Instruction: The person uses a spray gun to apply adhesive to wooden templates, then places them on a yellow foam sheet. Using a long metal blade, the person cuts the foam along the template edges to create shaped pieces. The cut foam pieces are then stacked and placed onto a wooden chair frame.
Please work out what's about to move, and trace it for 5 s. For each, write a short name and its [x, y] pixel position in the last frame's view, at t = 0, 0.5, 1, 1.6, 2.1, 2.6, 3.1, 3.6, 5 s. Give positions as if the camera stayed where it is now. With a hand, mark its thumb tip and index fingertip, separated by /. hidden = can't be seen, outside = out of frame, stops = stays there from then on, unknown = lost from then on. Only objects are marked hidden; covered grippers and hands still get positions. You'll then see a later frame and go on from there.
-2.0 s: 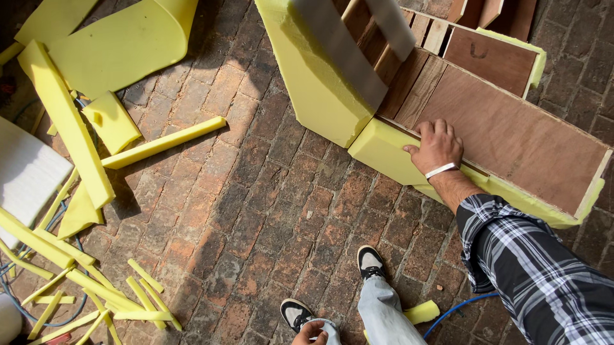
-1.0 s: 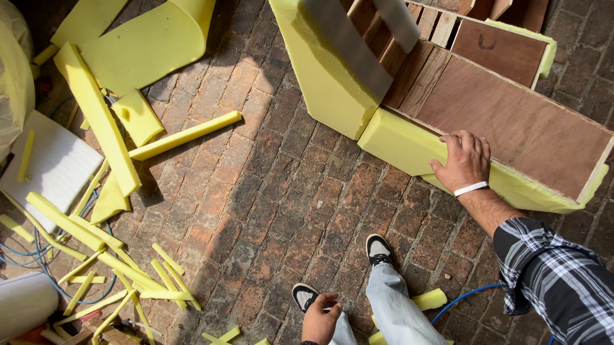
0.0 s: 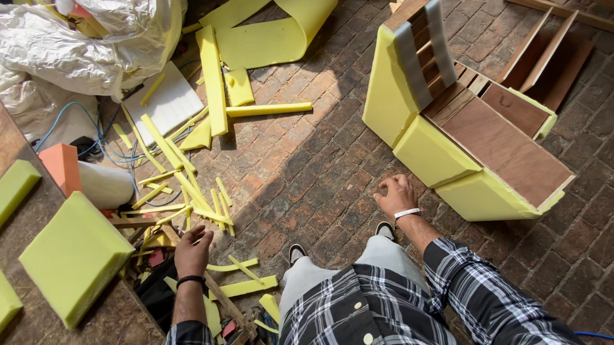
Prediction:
bevelled square yellow foam cushion: [77, 257] [117, 261] [129, 268] [146, 225] [327, 153] [487, 143] [544, 90] [544, 90] hidden
left hand: [210, 236]/[202, 232] [175, 269]/[141, 276] [147, 285]/[102, 324] [175, 251]/[158, 262] [314, 202]/[310, 197] [342, 225]/[338, 223] [343, 253]/[337, 250] [384, 245]/[378, 243] [220, 341]/outside
right hand: [376, 198]/[382, 190] [321, 194]/[324, 183] [305, 206]/[308, 196] [324, 204]/[330, 198] [373, 198]/[378, 203] [460, 204]/[468, 220] [455, 209]/[453, 212] [451, 202]/[448, 201] [215, 230]/[214, 231]

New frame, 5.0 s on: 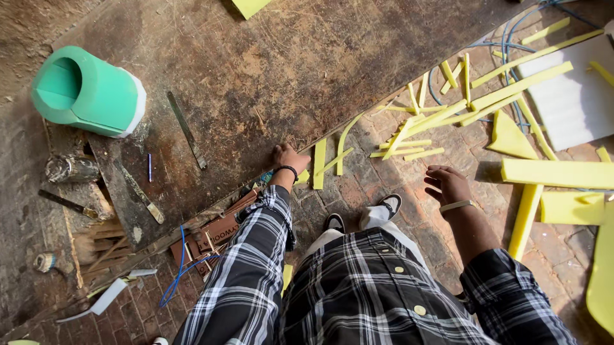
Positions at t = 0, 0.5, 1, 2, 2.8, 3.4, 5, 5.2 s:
large notched yellow foam sheet: [249, 7] [249, 7] [249, 7] outside outside outside outside outside
left hand: [313, 161]/[288, 142] [302, 119]/[287, 128] [312, 107]/[294, 110] outside [411, 0]/outside outside outside/[382, 11] [422, 42]/[410, 52]
right hand: [439, 174]/[436, 171] [472, 117]/[472, 113] [513, 114]/[513, 110] outside outside outside outside outside

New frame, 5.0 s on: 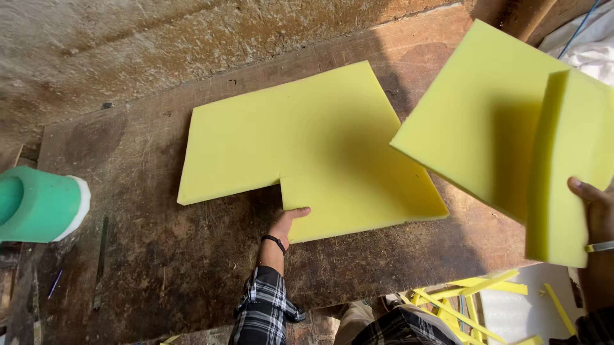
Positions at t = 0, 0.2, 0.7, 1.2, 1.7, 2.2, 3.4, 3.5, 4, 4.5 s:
large notched yellow foam sheet: [307, 149] [280, 203] [191, 332] outside outside outside outside stops
narrow yellow foam block: [571, 168] [418, 219] [352, 268] outside outside outside outside outside outside hidden
rectangular yellow foam slab: [489, 125] [361, 203] [293, 262] outside outside outside outside outside outside hidden
left hand: [309, 212]/[306, 209] [307, 275]/[306, 267] outside outside outside outside outside outside outside outside
right hand: [544, 185]/[537, 182] [428, 219]/[425, 215] [364, 263]/[356, 251] outside outside outside outside outside outside outside

